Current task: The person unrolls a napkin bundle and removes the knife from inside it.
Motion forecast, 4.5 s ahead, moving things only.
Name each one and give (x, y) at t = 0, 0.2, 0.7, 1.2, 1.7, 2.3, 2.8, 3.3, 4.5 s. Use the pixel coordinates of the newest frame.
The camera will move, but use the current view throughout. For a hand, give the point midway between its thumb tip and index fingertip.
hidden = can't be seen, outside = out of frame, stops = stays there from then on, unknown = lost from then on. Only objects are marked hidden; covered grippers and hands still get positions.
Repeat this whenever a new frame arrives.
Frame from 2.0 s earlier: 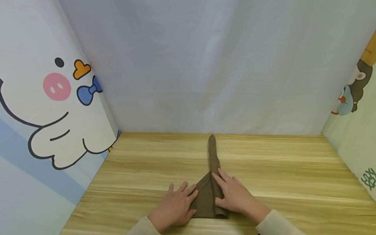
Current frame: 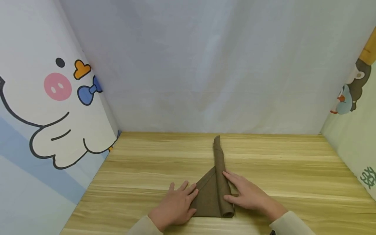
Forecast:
left hand: (195, 195) (196, 195) (204, 194) stops

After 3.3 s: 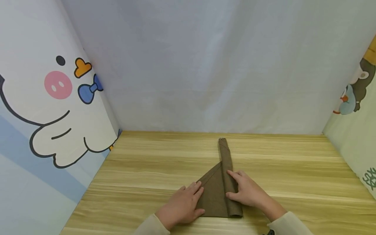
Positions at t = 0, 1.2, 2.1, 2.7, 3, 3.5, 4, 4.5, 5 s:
brown cloth napkin: (217, 187) (215, 188) (204, 191) stops
right hand: (222, 178) (224, 179) (214, 182) (213, 182) (208, 179) (205, 183) (207, 183) (209, 183) (214, 182)

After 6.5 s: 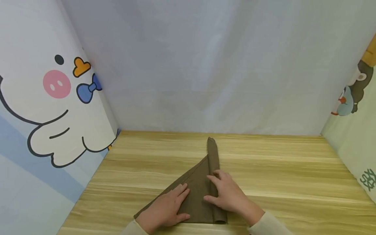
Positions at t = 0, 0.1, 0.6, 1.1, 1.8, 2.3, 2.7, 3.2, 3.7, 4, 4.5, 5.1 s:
right hand: (203, 182) (202, 183) (206, 183) (208, 183) (211, 182) (212, 182) (210, 183) (210, 184) (210, 184) (208, 181) (202, 181) (206, 183)

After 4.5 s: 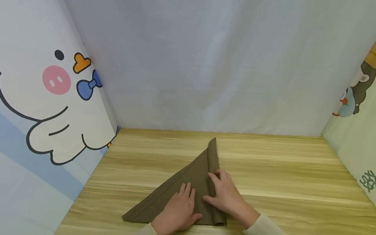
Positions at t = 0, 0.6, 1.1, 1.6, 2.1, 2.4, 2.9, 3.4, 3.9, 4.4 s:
right hand: (203, 181) (207, 182) (211, 181) (216, 180) (219, 181) (219, 181) (219, 180) (209, 180) (213, 182) (215, 180)

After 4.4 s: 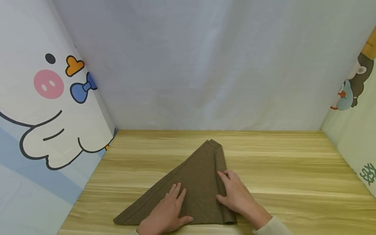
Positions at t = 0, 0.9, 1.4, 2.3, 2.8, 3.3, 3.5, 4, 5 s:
right hand: (214, 179) (221, 178) (223, 178) (226, 178) (224, 176) (218, 176) (218, 179) (219, 179) (223, 179)

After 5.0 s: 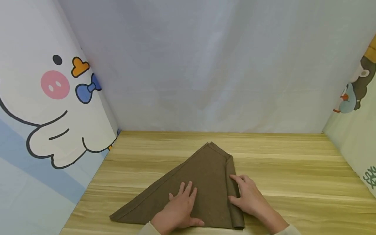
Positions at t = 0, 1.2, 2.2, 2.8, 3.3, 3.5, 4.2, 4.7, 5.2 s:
teal knife: hidden (229, 162) (229, 163) (234, 163) (235, 163) stops
right hand: (225, 181) (229, 181) (226, 184) (231, 183) (233, 183) (233, 183) (238, 182) (231, 181) (231, 183)

